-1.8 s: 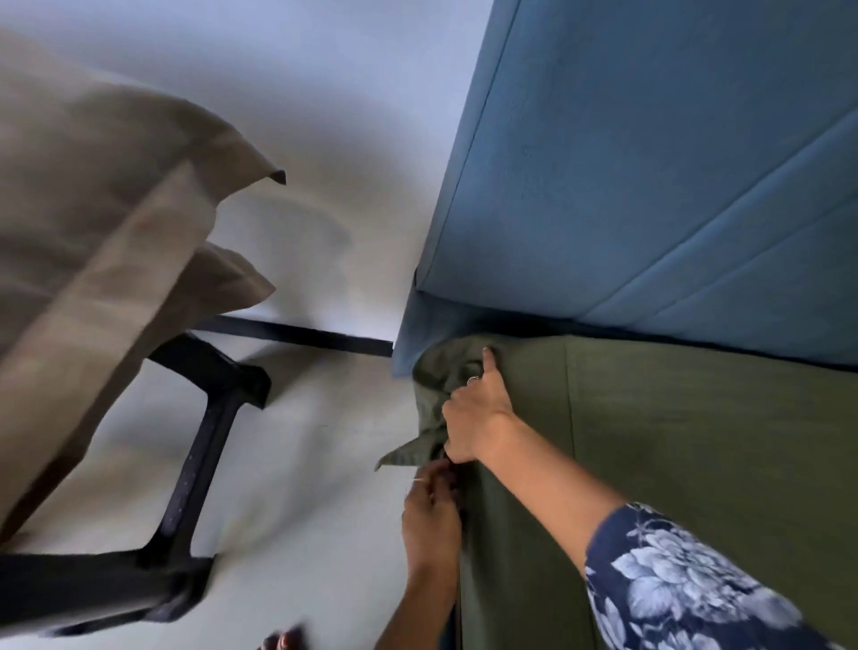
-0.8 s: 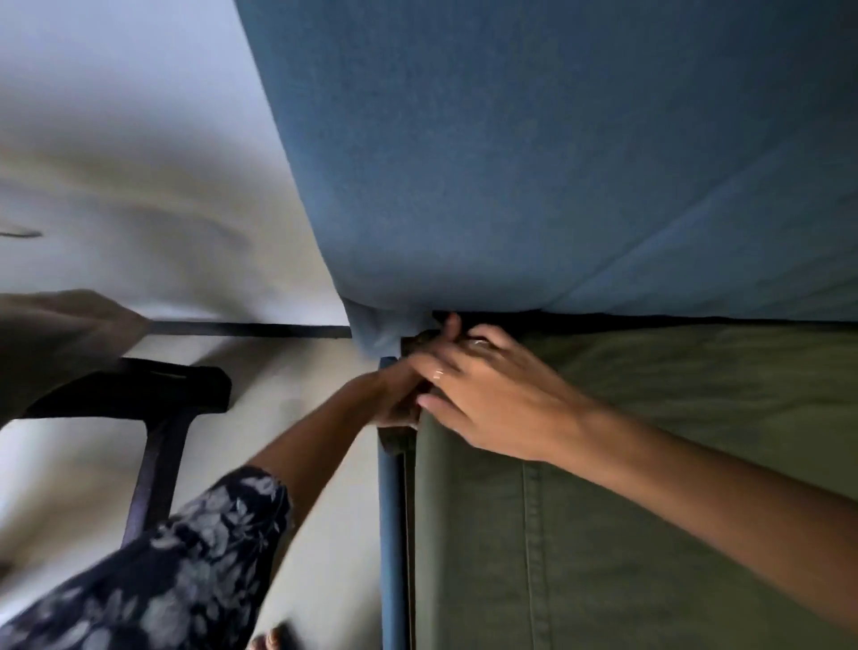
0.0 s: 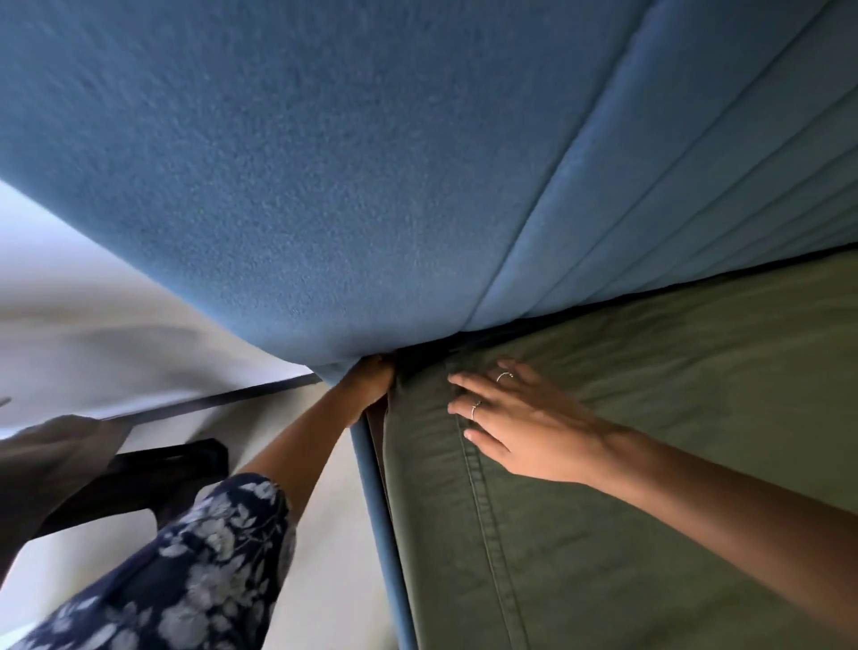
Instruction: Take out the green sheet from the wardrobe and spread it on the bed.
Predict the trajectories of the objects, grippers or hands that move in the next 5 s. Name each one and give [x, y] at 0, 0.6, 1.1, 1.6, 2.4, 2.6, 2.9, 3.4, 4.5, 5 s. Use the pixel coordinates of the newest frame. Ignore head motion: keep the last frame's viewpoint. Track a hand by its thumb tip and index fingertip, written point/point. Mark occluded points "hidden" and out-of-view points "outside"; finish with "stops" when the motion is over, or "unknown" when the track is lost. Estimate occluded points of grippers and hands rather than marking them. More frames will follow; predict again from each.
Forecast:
olive green bed sheet: [657, 415] [709, 466] [797, 538] outside hidden hidden hidden hidden hidden hidden
left hand: [395, 356]/[398, 361] [367, 361]/[362, 372] [391, 407]/[381, 441] [463, 539]/[422, 500] outside unknown
right hand: [475, 445]/[464, 419] [460, 461]/[456, 389] [420, 646]/[454, 542] outside unknown

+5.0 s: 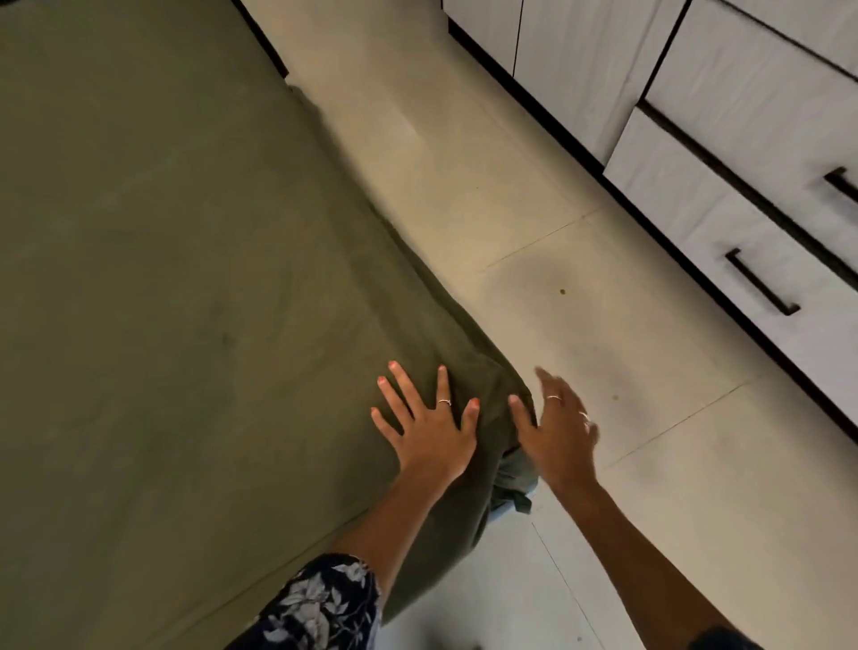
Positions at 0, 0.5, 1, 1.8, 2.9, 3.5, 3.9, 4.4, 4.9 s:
olive green bed sheet: [188, 308] [194, 284] [133, 313] [167, 385] [84, 331] [61, 298] [102, 268] [120, 244] [143, 243]
left hand: [474, 396]/[441, 364] [476, 403]/[438, 362] [431, 430]/[417, 397] [487, 400]/[461, 412] [486, 350]/[435, 319] [457, 274]/[418, 291] [390, 262]/[377, 270] [380, 228]/[345, 220] [380, 220]/[363, 246]
right hand: [508, 394]/[536, 368] [476, 370]/[482, 373] [429, 413]/[409, 392] [442, 413]/[445, 394] [404, 271]/[416, 295] [385, 284]/[386, 281] [368, 268]/[379, 276] [343, 186]/[349, 185] [329, 205]/[334, 208]

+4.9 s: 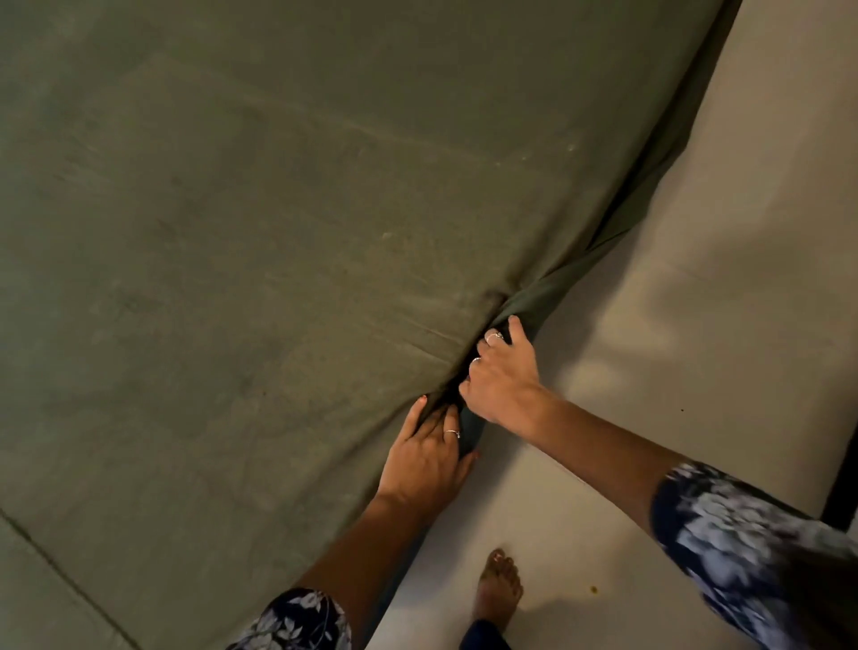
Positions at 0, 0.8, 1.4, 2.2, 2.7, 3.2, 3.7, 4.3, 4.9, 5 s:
olive green bed sheet: [282, 241] [227, 311] [175, 304] [218, 620] outside outside outside [224, 562] [270, 519] [275, 493]
left hand: [471, 454]/[443, 429] outside outside outside outside outside outside outside outside/[231, 647] [312, 633]/[271, 582]
right hand: [460, 374]/[475, 361] outside/[297, 630] outside outside outside outside outside [373, 535]/[304, 477] [364, 546]/[297, 501] [416, 464]/[384, 401]

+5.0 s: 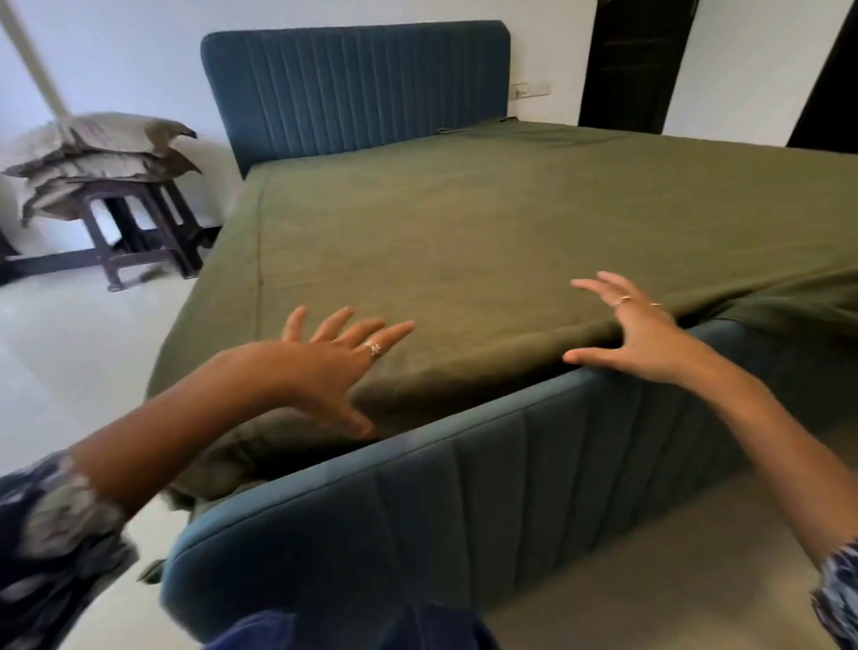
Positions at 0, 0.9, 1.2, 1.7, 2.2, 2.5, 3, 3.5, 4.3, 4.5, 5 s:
olive green bed sheet: [483, 228] [569, 208] [600, 195] [700, 179] [680, 112] [676, 132] [691, 138] [698, 128] [712, 165] [728, 148] [723, 159]
left hand: [374, 425]/[411, 311] [719, 315]/[730, 309] [704, 320]/[716, 318] [750, 314]/[761, 292] [785, 303]/[785, 280] outside outside/[854, 269] outside outside outside outside
right hand: [563, 356]/[569, 278] [793, 342]/[811, 300] [801, 284]/[779, 274] [784, 282]/[793, 313] outside outside outside outside outside outside outside

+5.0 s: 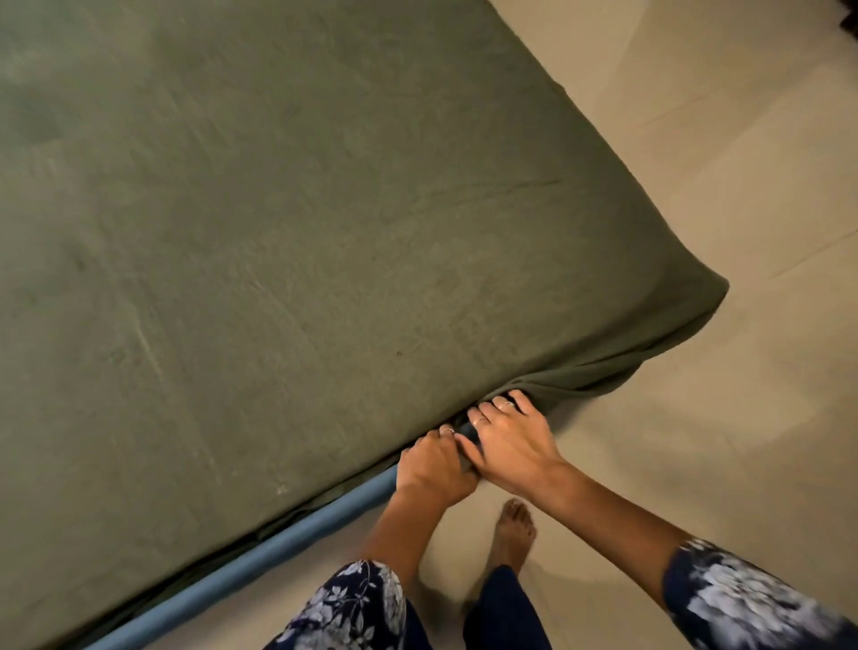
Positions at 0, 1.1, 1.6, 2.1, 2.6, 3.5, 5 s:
olive green bed sheet: [282, 241] [294, 227] [298, 218] [305, 203] [317, 202] [330, 196] [326, 213]
left hand: [467, 458]/[448, 436] [583, 430]/[549, 368] [551, 422]/[550, 403] [590, 371]/[598, 372] [645, 385]/[589, 353] [605, 416]/[602, 374] [657, 331]/[632, 332]
right hand: [459, 429]/[483, 420] [575, 381]/[555, 371] [599, 376]/[568, 360] [602, 363]/[582, 365] [629, 353]/[609, 341] [653, 362]/[629, 380] [676, 281]/[663, 300]

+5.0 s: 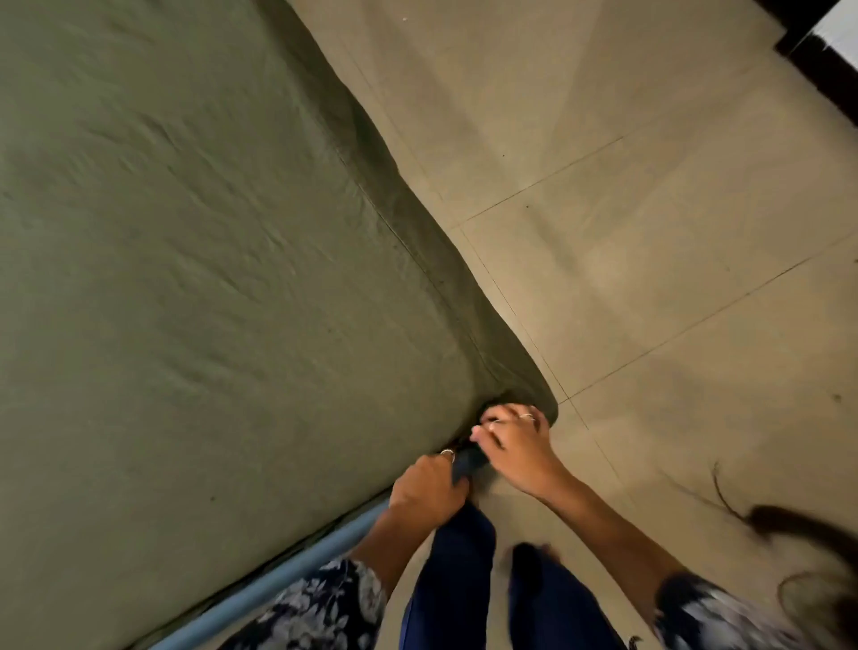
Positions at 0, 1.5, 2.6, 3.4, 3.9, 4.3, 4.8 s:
olive green bed sheet: [201, 308] [128, 286] outside outside outside outside [184, 267]
left hand: [462, 471]/[450, 463] [535, 351]/[523, 366] unknown
right hand: [472, 428]/[476, 434] [533, 367]/[521, 364] unknown

